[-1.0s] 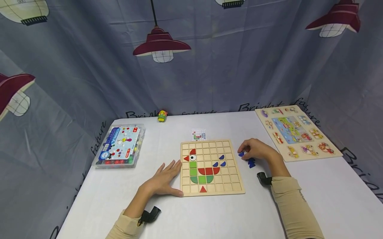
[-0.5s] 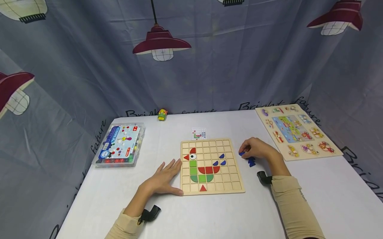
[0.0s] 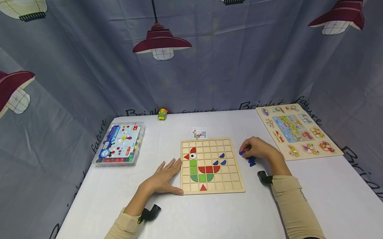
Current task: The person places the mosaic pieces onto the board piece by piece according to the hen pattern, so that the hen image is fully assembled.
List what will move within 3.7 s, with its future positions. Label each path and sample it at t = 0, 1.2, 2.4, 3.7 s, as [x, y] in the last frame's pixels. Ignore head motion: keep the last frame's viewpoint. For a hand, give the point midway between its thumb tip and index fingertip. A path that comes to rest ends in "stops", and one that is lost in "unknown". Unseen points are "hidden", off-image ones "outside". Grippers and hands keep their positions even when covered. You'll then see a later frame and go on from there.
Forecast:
blue semicircle mosaic piece: [242, 153] [225, 168] stops
right hand: [246, 155] [230, 171] [228, 174] [248, 155]

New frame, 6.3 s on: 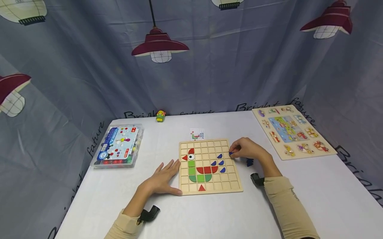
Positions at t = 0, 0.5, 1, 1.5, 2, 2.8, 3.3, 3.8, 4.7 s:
right hand: [235, 156] [231, 157] [231, 158] [231, 158] [232, 158] [246, 165] [257, 167] stops

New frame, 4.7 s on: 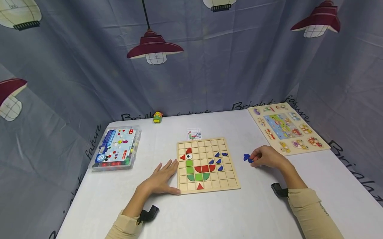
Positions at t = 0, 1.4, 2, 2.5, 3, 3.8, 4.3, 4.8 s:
blue semicircle mosaic piece: [251, 161] [240, 159] [227, 160] stops
right hand: [255, 164] [244, 161] [232, 162] [231, 163] [231, 163] [239, 157] [247, 160] [254, 161]

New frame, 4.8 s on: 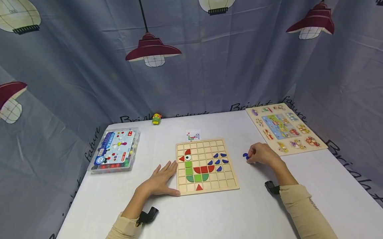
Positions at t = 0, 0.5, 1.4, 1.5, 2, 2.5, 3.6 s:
blue semicircle mosaic piece: [247, 158] [250, 158] [249, 158] [249, 157] [250, 157] [248, 157] [229, 164]
right hand: [253, 161] [256, 161] [255, 160] [254, 160] [254, 160] [253, 159] [233, 166]

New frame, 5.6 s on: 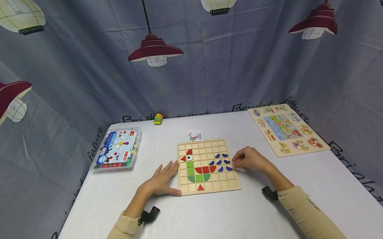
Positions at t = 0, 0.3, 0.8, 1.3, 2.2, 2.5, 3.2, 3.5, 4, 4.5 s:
blue semicircle mosaic piece: [247, 155] [247, 155] [247, 155] [245, 154] [244, 153] [244, 153] [242, 154] [240, 157] [233, 165] [231, 172]
right hand: [238, 165] [245, 159] [254, 162] [250, 157] [248, 155] [248, 156] [246, 157] [244, 159] [237, 167] [236, 176]

